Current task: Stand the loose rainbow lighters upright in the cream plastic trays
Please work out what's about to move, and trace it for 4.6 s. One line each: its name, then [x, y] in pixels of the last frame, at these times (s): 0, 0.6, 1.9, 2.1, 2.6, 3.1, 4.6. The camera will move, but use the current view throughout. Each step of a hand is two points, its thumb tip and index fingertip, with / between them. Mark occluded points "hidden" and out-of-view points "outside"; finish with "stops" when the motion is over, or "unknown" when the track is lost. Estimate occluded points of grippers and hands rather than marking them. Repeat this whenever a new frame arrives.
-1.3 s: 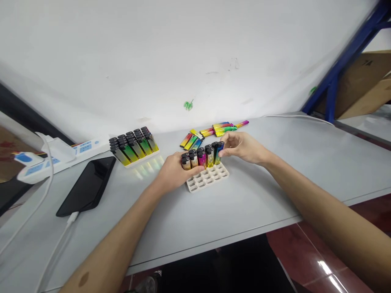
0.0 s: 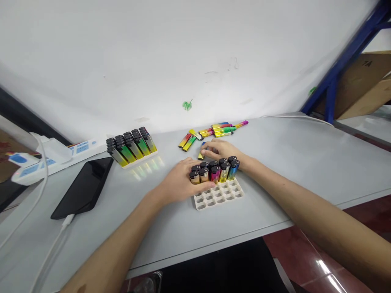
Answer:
cream plastic lighter tray: [218, 193] [218, 193] [218, 193] [218, 193] [218, 193] [206, 204] [218, 193]
blue and yellow lighter: [202, 153] [224, 135] [226, 143] [226, 142] [252, 124] [198, 187] [196, 183]
green and yellow lighter: [189, 143] [189, 143] [189, 143] [189, 143] [189, 143] [189, 143] [220, 137]
left hand: [216, 185]/[205, 179] [216, 184]/[201, 181] [215, 189]/[203, 180] [211, 193]/[203, 178] [201, 210]/[203, 182] [203, 207]/[203, 188] [204, 195]/[203, 180]
right hand: [203, 152]/[202, 153] [222, 142]/[221, 135] [224, 129]/[228, 150] [225, 127]/[220, 144] [248, 132]/[251, 123] [201, 191]/[198, 182] [217, 128]/[215, 141]

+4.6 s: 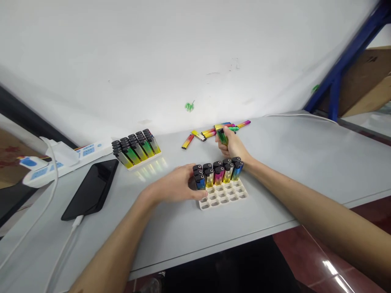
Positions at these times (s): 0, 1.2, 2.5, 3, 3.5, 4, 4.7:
cream plastic lighter tray: [222, 193] [222, 193] [222, 194] [219, 197] [214, 199] [215, 201] [220, 195]
green and yellow lighter: [223, 138] [223, 140] [237, 128] [213, 177] [212, 181] stops
left hand: [209, 195]/[207, 180] [208, 195]/[206, 180] [210, 198]/[208, 178] [209, 199]/[205, 185] [208, 198]/[206, 186] [217, 201]/[209, 183] [215, 195]/[207, 182]
right hand: [220, 128]/[218, 141] [220, 128]/[226, 145] [233, 129]/[242, 111] [210, 183]/[219, 170] [212, 184]/[217, 177] [213, 186]/[215, 181] [201, 144]/[203, 145]

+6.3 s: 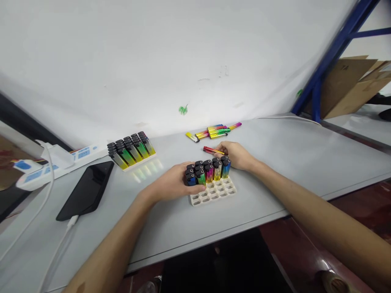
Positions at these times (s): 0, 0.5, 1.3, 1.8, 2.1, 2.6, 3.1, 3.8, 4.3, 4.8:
red and yellow lighter: [213, 151] [218, 137] [229, 143] [225, 144] [221, 141] [227, 146] [227, 144] [221, 144] [250, 132] [213, 176]
right hand: [216, 154]/[217, 154] [219, 141]/[218, 140] [226, 130]/[229, 147] [225, 130]/[220, 146] [219, 133]/[222, 143] [224, 134]/[230, 150] [223, 137]/[228, 150] [219, 136]/[216, 146] [249, 136]/[253, 132] [214, 181]/[214, 172]

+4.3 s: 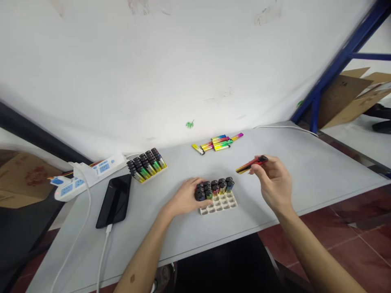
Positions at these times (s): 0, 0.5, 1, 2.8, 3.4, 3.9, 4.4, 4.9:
red and yellow lighter: [251, 165] [221, 194] [218, 194] stops
silver and yellow lighter: [198, 149] [198, 149] [198, 149] hidden [231, 159] [231, 159] [235, 165] [238, 163]
left hand: [212, 203]/[209, 186] [213, 204]/[210, 188] [213, 205]/[207, 192] [211, 206]/[209, 188] [209, 204]/[208, 188] [209, 201]/[207, 185] [205, 200]/[200, 180] [201, 201]/[191, 188]
right hand: [250, 166]/[253, 161] [220, 199]/[220, 190] [220, 197]/[219, 191] unknown

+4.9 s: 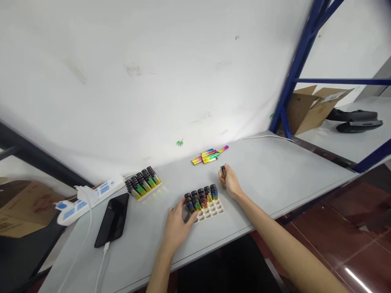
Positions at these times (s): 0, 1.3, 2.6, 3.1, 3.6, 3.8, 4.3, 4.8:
silver and yellow lighter: [224, 172] [213, 203] [211, 200] stops
green and yellow lighter: [210, 159] [210, 159] [210, 159] [210, 159] [210, 160] [212, 163] [211, 162] [213, 168]
left hand: [194, 210]/[185, 200] [173, 255]/[173, 243] [196, 235]/[199, 221] [195, 230]/[196, 222] stops
right hand: [224, 164]/[221, 177] [214, 204]/[210, 200] [217, 205]/[213, 193] [217, 175]/[217, 166] [214, 164]/[210, 156] [215, 164]/[212, 160] [211, 166]/[211, 161] [212, 161]/[210, 163]

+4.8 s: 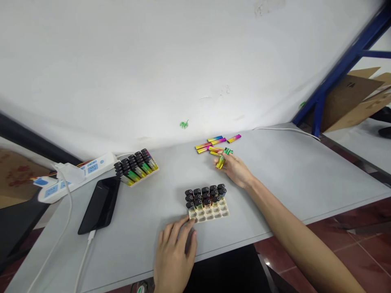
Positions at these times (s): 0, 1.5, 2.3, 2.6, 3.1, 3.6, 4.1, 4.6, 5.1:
green and yellow lighter: [221, 161] [225, 163] [225, 163] [223, 163] [232, 199] [226, 203] [224, 199] stops
gold and yellow lighter: hidden [217, 156] [217, 156] [217, 156] [217, 156] [217, 156] [217, 156] [217, 155] [237, 156]
right hand: [222, 154]/[218, 155] [223, 154]/[224, 166] [223, 154]/[223, 166] [223, 154]/[217, 162] [234, 203]/[231, 196] [227, 205]/[224, 199] [227, 201]/[227, 200] [225, 160]/[227, 157] [235, 147]/[236, 148]

